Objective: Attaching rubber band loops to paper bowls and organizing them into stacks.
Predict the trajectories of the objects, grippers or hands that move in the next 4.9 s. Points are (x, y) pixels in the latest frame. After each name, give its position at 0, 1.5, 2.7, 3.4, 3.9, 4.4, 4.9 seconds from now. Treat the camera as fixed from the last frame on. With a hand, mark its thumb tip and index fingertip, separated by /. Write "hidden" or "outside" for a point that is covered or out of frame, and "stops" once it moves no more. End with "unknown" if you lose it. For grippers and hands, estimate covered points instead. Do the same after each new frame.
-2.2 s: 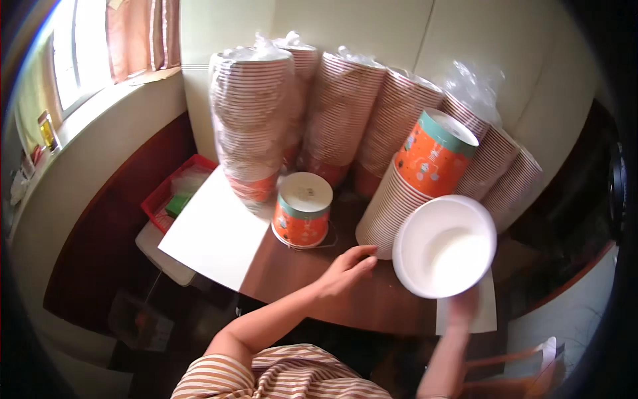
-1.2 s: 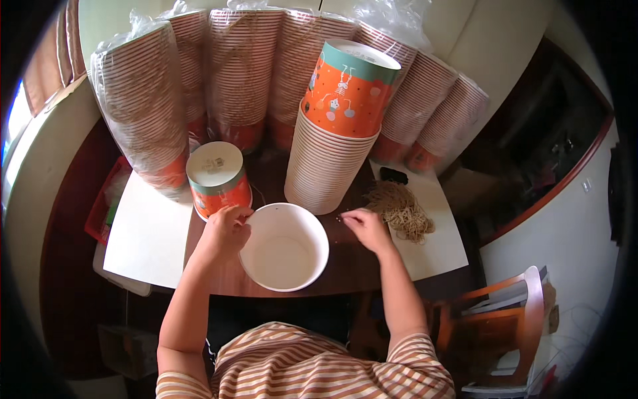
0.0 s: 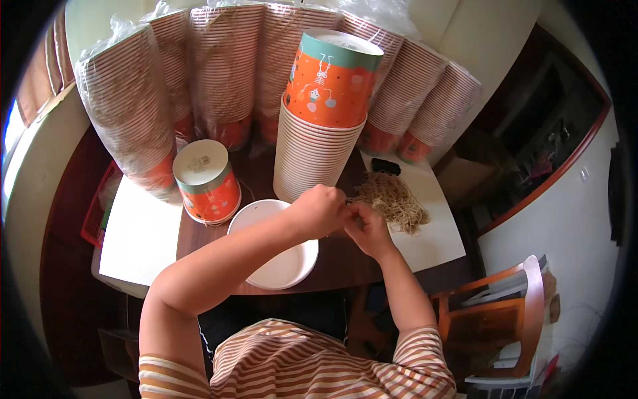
orange paper bowl with white inside: (274, 245) (274, 245) (274, 245) (274, 245) (282, 252) stops
tan string: (348, 208) (302, 307) (296, 305) (293, 305) (262, 226) (255, 226) (252, 224)
left hand: (346, 214)/(335, 213) (313, 270)/(308, 273) (279, 319)/(287, 306) (255, 227)/(254, 209) (238, 233)/(245, 231) (235, 225)/(242, 226) (241, 229)/(247, 228)
right hand: (344, 219)/(346, 213) (320, 271)/(317, 259) (301, 308)/(300, 302) (293, 257)/(296, 257) (260, 227)/(263, 226) (258, 225)/(262, 224) (254, 224)/(254, 223)

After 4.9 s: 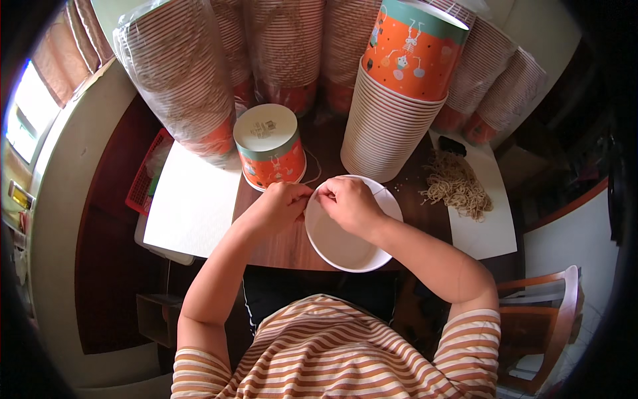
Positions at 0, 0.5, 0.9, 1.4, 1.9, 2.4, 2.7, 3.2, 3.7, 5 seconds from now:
orange paper bowl with white inside: (353, 226) (350, 225) (363, 229) (369, 213) (368, 208) (335, 192) stops
tan string: (319, 196) (329, 215) (320, 256) (331, 253) (333, 244) (328, 245) (323, 247) (323, 246) (322, 247) (318, 243)
left hand: (308, 200)/(314, 200) (290, 230)/(292, 233) (303, 267)/(305, 268) (322, 278)/(322, 274) (323, 260)/(327, 249) (322, 251)/(325, 253) (318, 252)/(320, 254) (316, 258)/(313, 251) stops
right hand: (322, 196)/(321, 194) (364, 235)/(363, 227) (320, 299)/(317, 293) (329, 270)/(332, 267) (335, 271)/(337, 266) (333, 246)/(329, 242) (328, 250)/(321, 247) (329, 249)/(324, 250) (329, 247)/(322, 247) (329, 246)/(326, 244)

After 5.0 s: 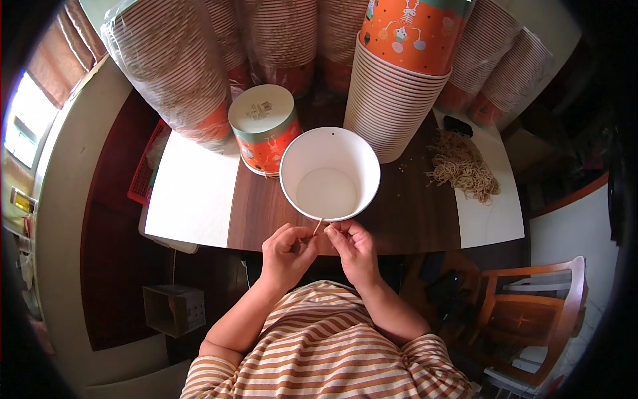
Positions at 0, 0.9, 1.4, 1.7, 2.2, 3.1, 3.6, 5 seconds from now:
orange paper bowl with white inside: (330, 175) (329, 174) (323, 172) (325, 172) (331, 171) (340, 167) (347, 166) (347, 166)
tan string: (319, 227) (319, 231) (321, 230) (321, 231) (322, 244) (336, 253) (357, 239) (354, 239)
left hand: (314, 240)/(310, 235) (308, 242)/(307, 241) (311, 247)/(313, 246) (314, 254)/(316, 253) (320, 259)/(318, 259) (314, 279)/(318, 273) (309, 289)/(313, 296) (306, 273)/(317, 285)
right hand: (330, 229)/(328, 228) (325, 233)/(321, 232) (329, 229)/(324, 225) (319, 243)/(314, 240) (328, 223)/(322, 222) (357, 209)/(354, 215) (297, 302)/(293, 267) (320, 282)/(316, 274)

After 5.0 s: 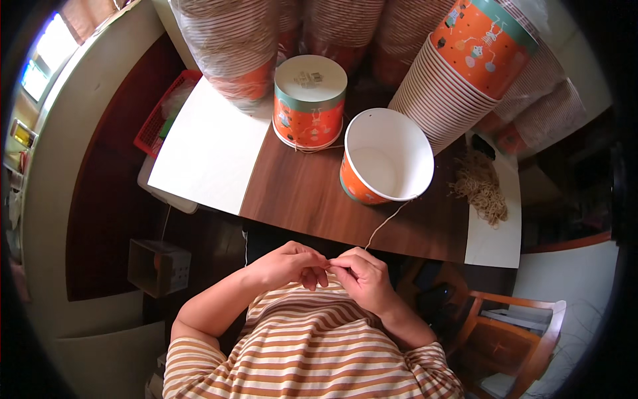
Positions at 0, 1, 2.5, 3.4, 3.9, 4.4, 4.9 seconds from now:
orange paper bowl with white inside: (387, 157) (387, 157) (385, 181) (376, 187) stops
tan string: (377, 230) (389, 221) (388, 192) (344, 188) (343, 189) (343, 189) (336, 191)
left hand: (321, 256)/(329, 271) (336, 271)/(341, 263) (342, 192)/(345, 172) (320, 196)/(321, 185) (322, 199)/(323, 189) stops
right hand: (333, 269)/(333, 259) (347, 265)/(353, 260) (391, 194)/(391, 192) (348, 186)/(348, 187) (350, 187)/(352, 188) (349, 187)/(349, 185) (345, 187)/(343, 185)

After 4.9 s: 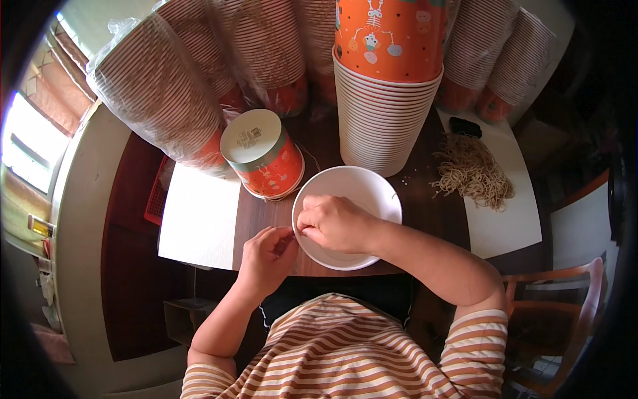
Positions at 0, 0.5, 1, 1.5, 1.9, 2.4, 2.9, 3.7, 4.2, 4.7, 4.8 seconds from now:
orange paper bowl with white inside: (347, 217) (347, 218) (345, 223) (336, 228) (337, 228) (342, 225) (344, 227) (333, 215) (321, 211) stops
tan string: (300, 234) (314, 238) (312, 259) (306, 257) (310, 254) (306, 259) (343, 232) (331, 219) (316, 220) stops
left hand: (294, 244)/(293, 234) (296, 244)/(298, 246) (281, 275)/(284, 277) (308, 264)/(316, 257) (302, 264)/(302, 261) (303, 267)/(303, 264) (308, 278)/(305, 274) stops
right hand: (306, 230)/(304, 228) (312, 249)/(307, 222) (346, 278)/(335, 260) (313, 261)/(302, 258) (327, 245)/(323, 239) (320, 263)/(316, 258) (329, 285)/(324, 279) (321, 279)/(319, 272) (320, 273)/(317, 272) (325, 272)/(321, 274) (325, 274)/(321, 275)

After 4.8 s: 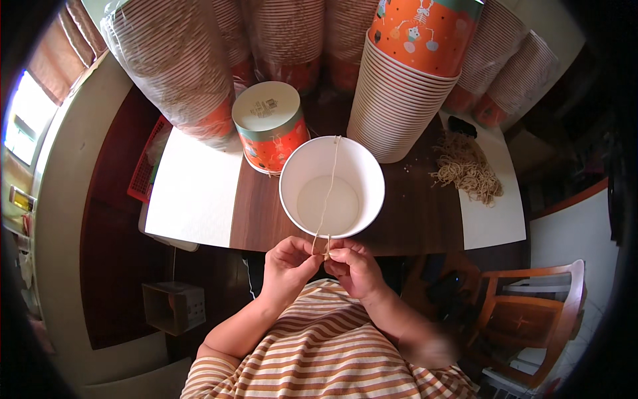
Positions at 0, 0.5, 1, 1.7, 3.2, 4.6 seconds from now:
right hand: (334, 251)/(330, 253) (335, 252)/(330, 251) (336, 254)/(329, 250) (332, 250)/(327, 249) (337, 246)/(337, 244) (341, 238)/(341, 241)

